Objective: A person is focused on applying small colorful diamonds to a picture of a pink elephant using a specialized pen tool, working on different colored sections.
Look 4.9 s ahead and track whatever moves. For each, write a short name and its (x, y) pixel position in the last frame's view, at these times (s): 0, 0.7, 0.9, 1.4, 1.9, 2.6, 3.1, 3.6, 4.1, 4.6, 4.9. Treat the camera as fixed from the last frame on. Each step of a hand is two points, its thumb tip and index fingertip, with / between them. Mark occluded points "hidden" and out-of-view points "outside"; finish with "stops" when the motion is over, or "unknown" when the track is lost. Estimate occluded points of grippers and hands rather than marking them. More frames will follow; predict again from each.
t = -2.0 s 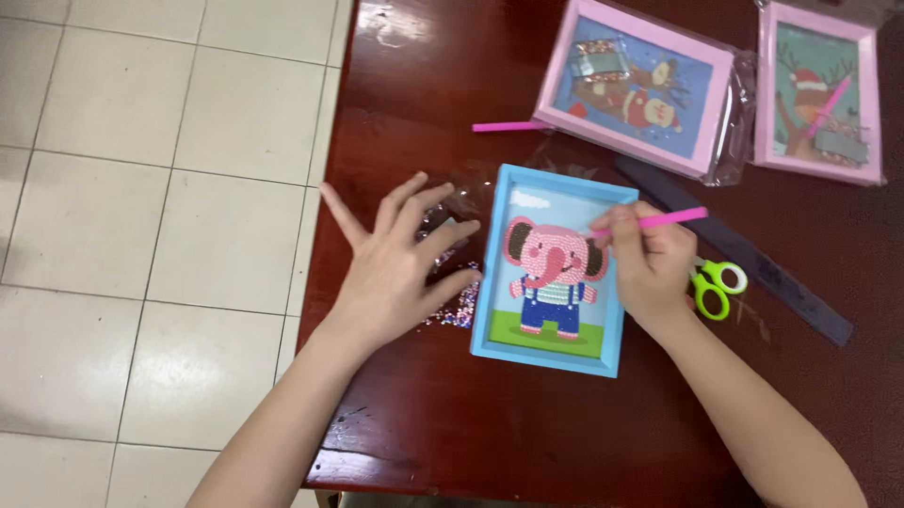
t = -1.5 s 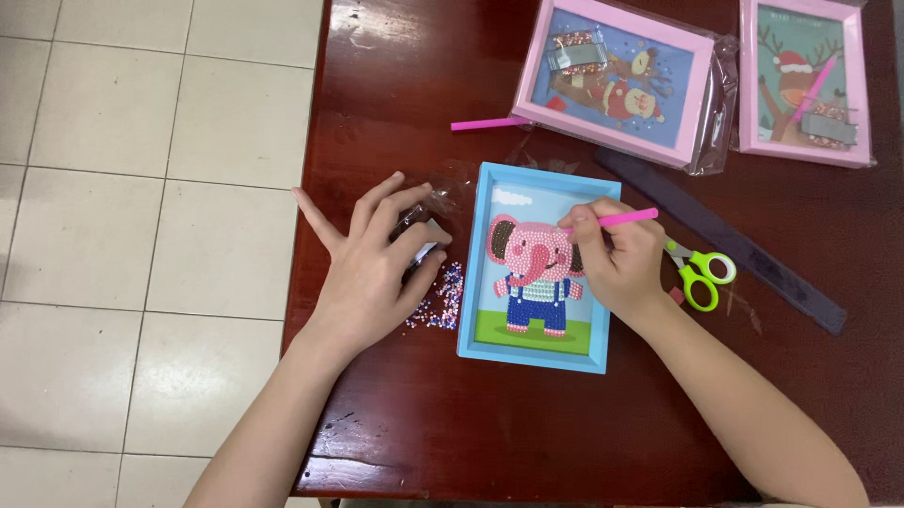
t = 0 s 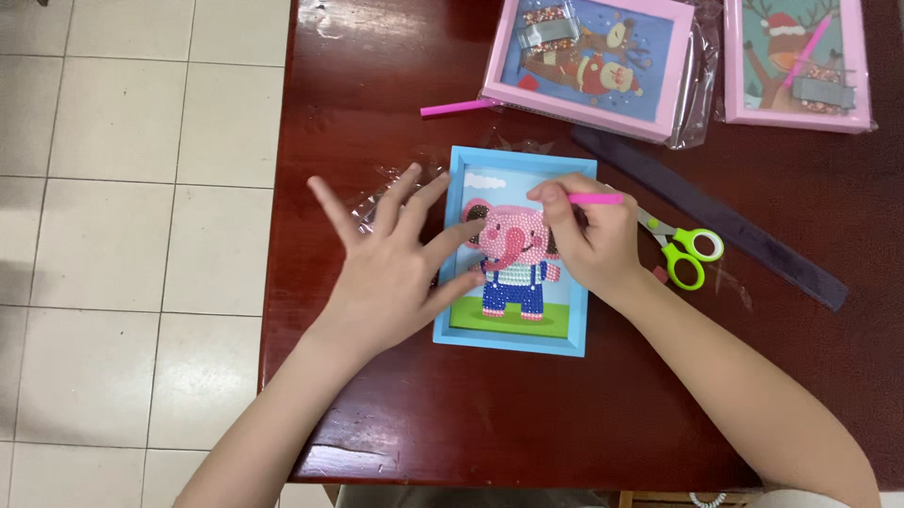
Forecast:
pink diamond painting pen: (579, 198) (588, 192) (584, 195) (600, 179) (472, 272) (470, 272) (575, 187) (576, 173) (569, 175) (561, 183) (548, 187)
left hand: (487, 272)/(480, 224) (515, 271)/(490, 199) (495, 227)/(486, 188) (465, 203)/(469, 168) (461, 204)/(464, 171) (461, 204)/(465, 169) (471, 217)/(469, 170) (475, 214)/(472, 171) (474, 216)/(471, 173) (476, 214)/(473, 172) (499, 238)/(501, 216)
right hand: (552, 188)/(533, 196) (558, 181)/(538, 195) (555, 183)/(538, 196) (568, 173)/(543, 203) (439, 272)/(434, 281) (438, 272)/(431, 279) (544, 184)/(524, 214) (551, 166)/(536, 199) (543, 171)/(533, 201) (533, 181)/(530, 203) (528, 183)/(540, 212)

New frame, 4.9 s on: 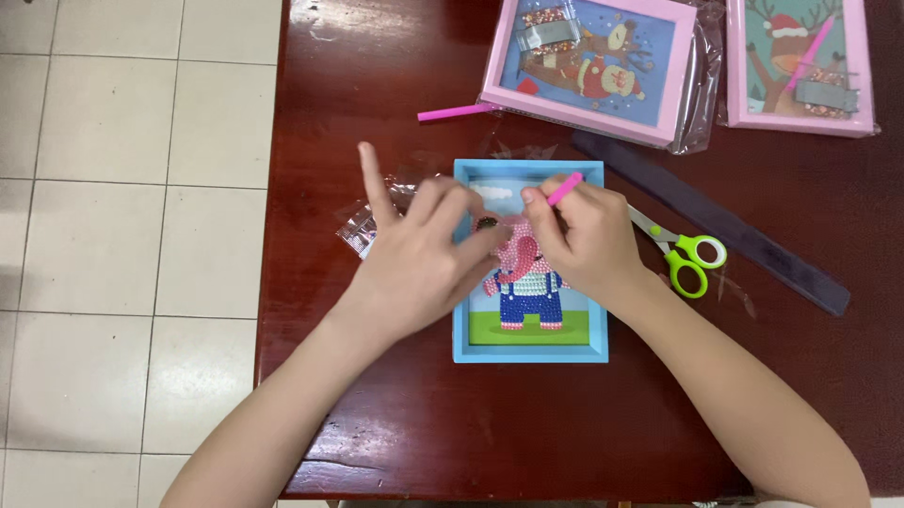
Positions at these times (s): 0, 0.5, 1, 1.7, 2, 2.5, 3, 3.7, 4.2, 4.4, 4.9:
pink diamond painting pen: (552, 198) (590, 176) (597, 175) (602, 167) (605, 166) (602, 168) (595, 174) stops
left hand: (502, 250)/(505, 229) (546, 334)/(550, 268) (548, 295)/(522, 224) (532, 334)/(535, 250) (527, 327)/(519, 244) (536, 313)/(520, 232) (532, 301)/(528, 223) (513, 272)/(498, 205) (529, 304)/(533, 214) (532, 309)/(532, 216) (531, 316)/(530, 216)
right hand: (532, 194)/(544, 222) (563, 168)/(545, 201) (571, 165)/(550, 199) (575, 156)/(553, 190) (577, 156)/(555, 190) (577, 157)/(555, 191) (571, 164)/(550, 195) (567, 165)/(547, 198) (562, 167)/(545, 198) (566, 167)/(547, 198) (570, 165)/(548, 196)

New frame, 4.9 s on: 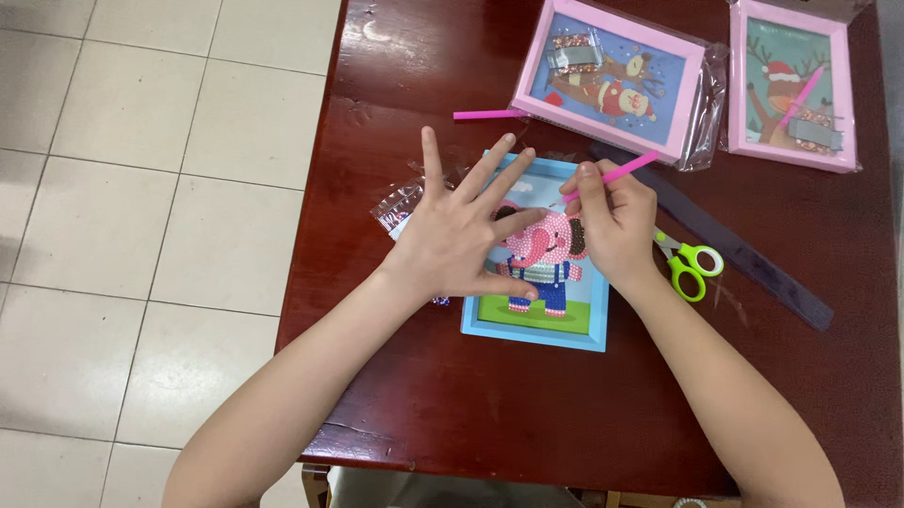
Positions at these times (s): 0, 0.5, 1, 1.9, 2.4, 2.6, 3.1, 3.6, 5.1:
pink diamond painting pen: (605, 179) (606, 179) (568, 225) (473, 280) (466, 282) (465, 283) (467, 283) (476, 280) (591, 182)
left hand: (542, 298)/(547, 209) (539, 290)/(540, 207) (509, 209)/(511, 154) (518, 220)/(501, 138) (516, 218)/(501, 139) (517, 217)/(501, 138) (517, 218)/(501, 138) (518, 218)/(501, 138) (512, 205)/(505, 140)
right hand: (587, 165)/(563, 194) (587, 164)/(565, 195) (538, 217)/(521, 245) (440, 275)/(446, 291) (432, 279)/(444, 294) (430, 281)/(439, 294) (431, 282)/(441, 295) (441, 279)/(443, 295) (565, 175)/(554, 203)

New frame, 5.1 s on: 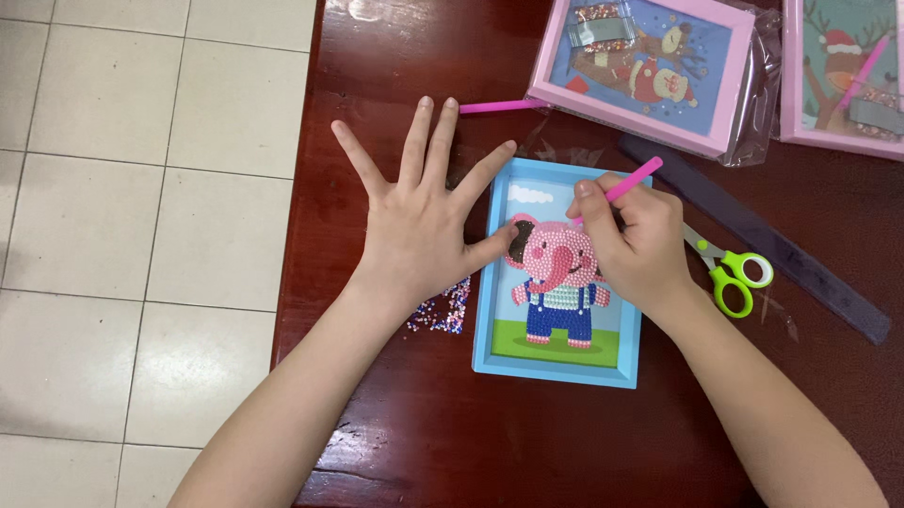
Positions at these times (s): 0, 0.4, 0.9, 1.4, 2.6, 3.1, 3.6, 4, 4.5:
pink diamond painting pen: (616, 192) (605, 208) (602, 261) (601, 270) (608, 279) (606, 280) stops
left hand: (522, 222)/(512, 144) (525, 224)/(514, 146) (525, 223)/(507, 153) (498, 199)/(508, 154) (499, 205)/(507, 163) stops
right hand: (585, 186)/(571, 216) (574, 203)/(570, 223) (582, 243)/(563, 238) (577, 262)/(562, 255) (592, 261)/(583, 273) (585, 262)/(579, 272) (582, 263)/(577, 270) (582, 264)/(579, 275) (579, 261)/(573, 267)

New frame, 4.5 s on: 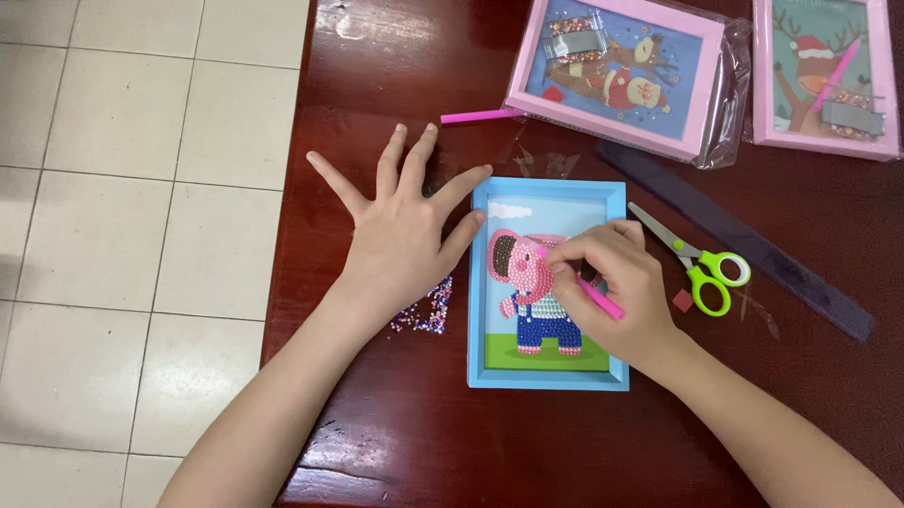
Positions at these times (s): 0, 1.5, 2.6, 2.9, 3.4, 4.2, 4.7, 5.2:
pink diamond painting pen: (576, 279) (569, 275) (564, 278) (566, 282) (562, 288) (560, 286) (559, 289) (551, 290)
right hand: (557, 265)/(551, 270) (552, 263)/(545, 270) (545, 263)/(536, 271) (547, 265)/(539, 274) (543, 272)/(536, 277) (540, 268)/(531, 275) stops

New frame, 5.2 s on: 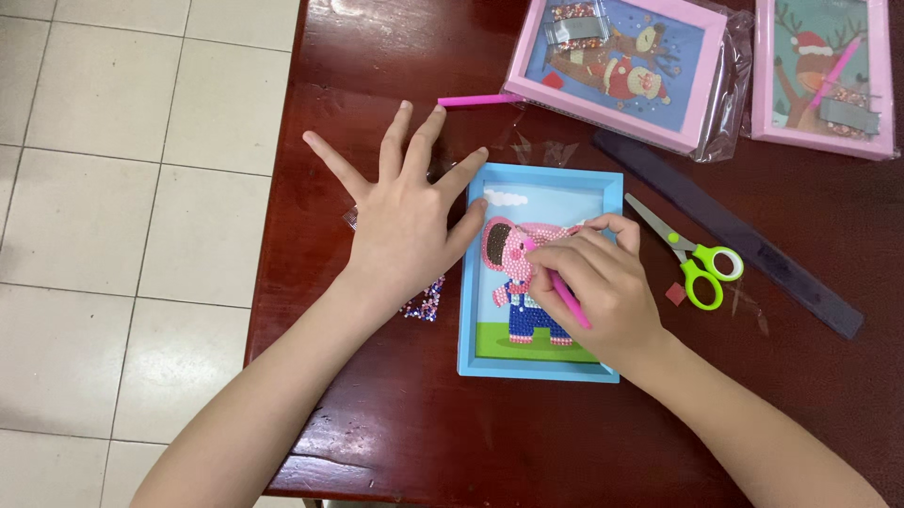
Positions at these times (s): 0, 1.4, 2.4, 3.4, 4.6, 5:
pink diamond painting pen: (552, 278) (589, 256) (601, 260) (666, 223) (645, 281) (645, 281)
clear protective film: (541, 237) (533, 222) (541, 221) (554, 216) stops
left hand: (485, 196)/(485, 157) (500, 210)/(499, 230) (514, 220)/(502, 221) (514, 222)/(507, 224) (523, 217)/(506, 222) (521, 218)/(503, 222)
right hand: (537, 254)/(534, 261) (579, 241)/(575, 229) (579, 252)/(556, 237) (649, 232)/(628, 204) (726, 286)/(728, 255) (709, 290)/(713, 263)

